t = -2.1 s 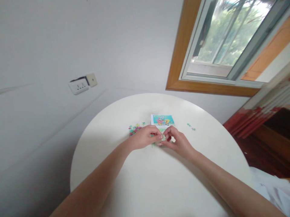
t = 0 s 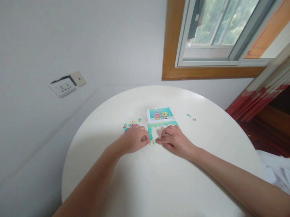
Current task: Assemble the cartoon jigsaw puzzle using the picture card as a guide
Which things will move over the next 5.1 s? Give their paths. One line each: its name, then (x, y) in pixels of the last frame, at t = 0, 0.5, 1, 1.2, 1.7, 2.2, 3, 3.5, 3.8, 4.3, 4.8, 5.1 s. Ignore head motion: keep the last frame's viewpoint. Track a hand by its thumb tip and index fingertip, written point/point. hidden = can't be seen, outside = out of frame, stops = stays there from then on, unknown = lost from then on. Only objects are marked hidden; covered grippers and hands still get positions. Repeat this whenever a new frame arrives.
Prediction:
pale blue-green patterned jigsaw piece: (194, 119) (194, 119) (194, 119) (194, 119) (194, 117) (194, 117) (166, 130) (166, 130) (165, 132) (164, 134) stops
left hand: (147, 141)/(147, 143) (148, 140)/(148, 143) (153, 140)/(150, 139) (153, 140)/(151, 138) (151, 131)/(151, 132) (151, 131)/(153, 131) (153, 133)/(155, 133) (154, 134)/(157, 134) (155, 134)/(157, 134) (158, 139)/(163, 140) stops
right hand: (162, 142)/(156, 143) (161, 145)/(156, 145) (186, 120)/(180, 117) (200, 113)/(194, 108) (197, 119)/(195, 119) (196, 121)/(196, 119) (171, 130)/(167, 130) (170, 130)/(165, 130) (170, 131)/(164, 131) (169, 133)/(162, 133) (168, 134)/(163, 134) (168, 134)/(164, 135)

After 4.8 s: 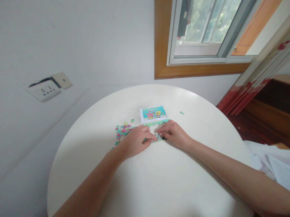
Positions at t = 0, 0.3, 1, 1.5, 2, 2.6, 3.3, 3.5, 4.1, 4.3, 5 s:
pale blue-green patterned jigsaw piece: (158, 135) (158, 135) (158, 134) (158, 134) (169, 123) (174, 134) (174, 134) (172, 137) hidden hidden hidden
right hand: (161, 133)/(156, 134) (162, 133)/(157, 135) (163, 133)/(156, 134) (161, 134)/(155, 136) (168, 124)/(165, 122) (177, 134)/(173, 135) (177, 132)/(172, 134) (176, 136)/(166, 138) (168, 144)/(155, 143) (172, 142)/(157, 140) (171, 140)/(157, 138)

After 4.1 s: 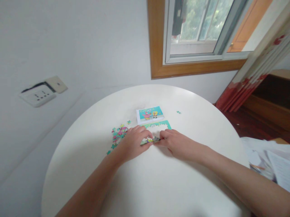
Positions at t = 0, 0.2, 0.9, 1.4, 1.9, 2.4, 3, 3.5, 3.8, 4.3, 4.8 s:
left hand: (150, 143)/(151, 139) (151, 143)/(151, 139) (151, 143)/(151, 140) (151, 142)/(151, 140) (151, 143)/(151, 140) (153, 141)/(154, 138) (154, 142)/(154, 140) (132, 137)/(134, 139) (134, 143)/(136, 146) (135, 143)/(137, 146) (134, 138)/(136, 141)
right hand: (165, 145)/(152, 145) (168, 142)/(154, 142) (168, 141)/(154, 139) (165, 142)/(154, 139) (168, 142)/(155, 143) (172, 138)/(159, 139) (171, 137)/(159, 138) (179, 127)/(177, 128) (178, 127)/(176, 128) (176, 127)/(174, 128) (174, 123)/(174, 126)

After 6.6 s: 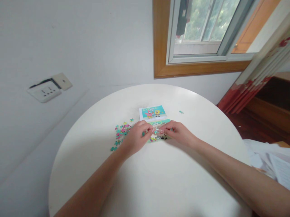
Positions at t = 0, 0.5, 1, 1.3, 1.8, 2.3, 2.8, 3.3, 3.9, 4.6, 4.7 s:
pale blue-green patterned jigsaw piece: (157, 131) (158, 135) (158, 137) (159, 135) (158, 132) (158, 131) (158, 130) (159, 130) (161, 128) (156, 126) (157, 126)
right hand: (162, 130)/(158, 133) (161, 137)/(160, 139) (162, 138)/(160, 142) (163, 133)/(163, 139) (162, 131)/(162, 136) (163, 130)/(161, 134) (163, 127)/(161, 132) (163, 129)/(161, 133) (165, 130)/(161, 132) (164, 130)/(160, 129) (163, 129)/(159, 130)

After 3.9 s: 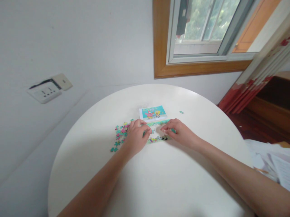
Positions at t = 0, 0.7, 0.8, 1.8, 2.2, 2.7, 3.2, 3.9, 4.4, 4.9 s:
pale blue-green patterned jigsaw piece: (162, 129) (156, 126) (157, 127) (181, 119) stops
left hand: (149, 130)/(150, 131) (150, 129)/(152, 129) (151, 129)/(154, 130) (141, 121)/(144, 118) (141, 121)/(144, 119) (139, 120)/(142, 117) (141, 135)/(143, 132) (114, 120)/(117, 119) (118, 133)/(121, 131) (121, 132)/(124, 130)
right hand: (165, 130)/(161, 132) (165, 130)/(160, 130) (163, 129)/(160, 130) (186, 114)/(184, 114) (184, 113)/(183, 113) (184, 112)/(183, 111) (185, 112)/(183, 112) (165, 138)/(161, 140) (165, 134)/(162, 136) (170, 128)/(166, 130)

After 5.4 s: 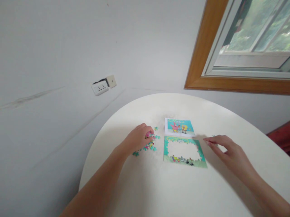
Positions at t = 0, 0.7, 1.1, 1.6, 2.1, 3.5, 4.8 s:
turquoise jigsaw piece: (157, 137) (157, 137) (157, 137) (157, 137) (157, 138) (173, 138) (170, 140)
left hand: (152, 138)/(153, 135) (158, 138)/(158, 134) (158, 137)/(157, 136) (154, 132)/(153, 134) (153, 136)/(154, 136) (165, 138)/(167, 136) (164, 144)/(166, 141)
right hand: (209, 144)/(205, 142) (209, 143)/(204, 141) (208, 143)/(204, 142) (207, 144)/(201, 141) (162, 138)/(159, 136) (172, 132)/(175, 137) (174, 140)/(173, 138)

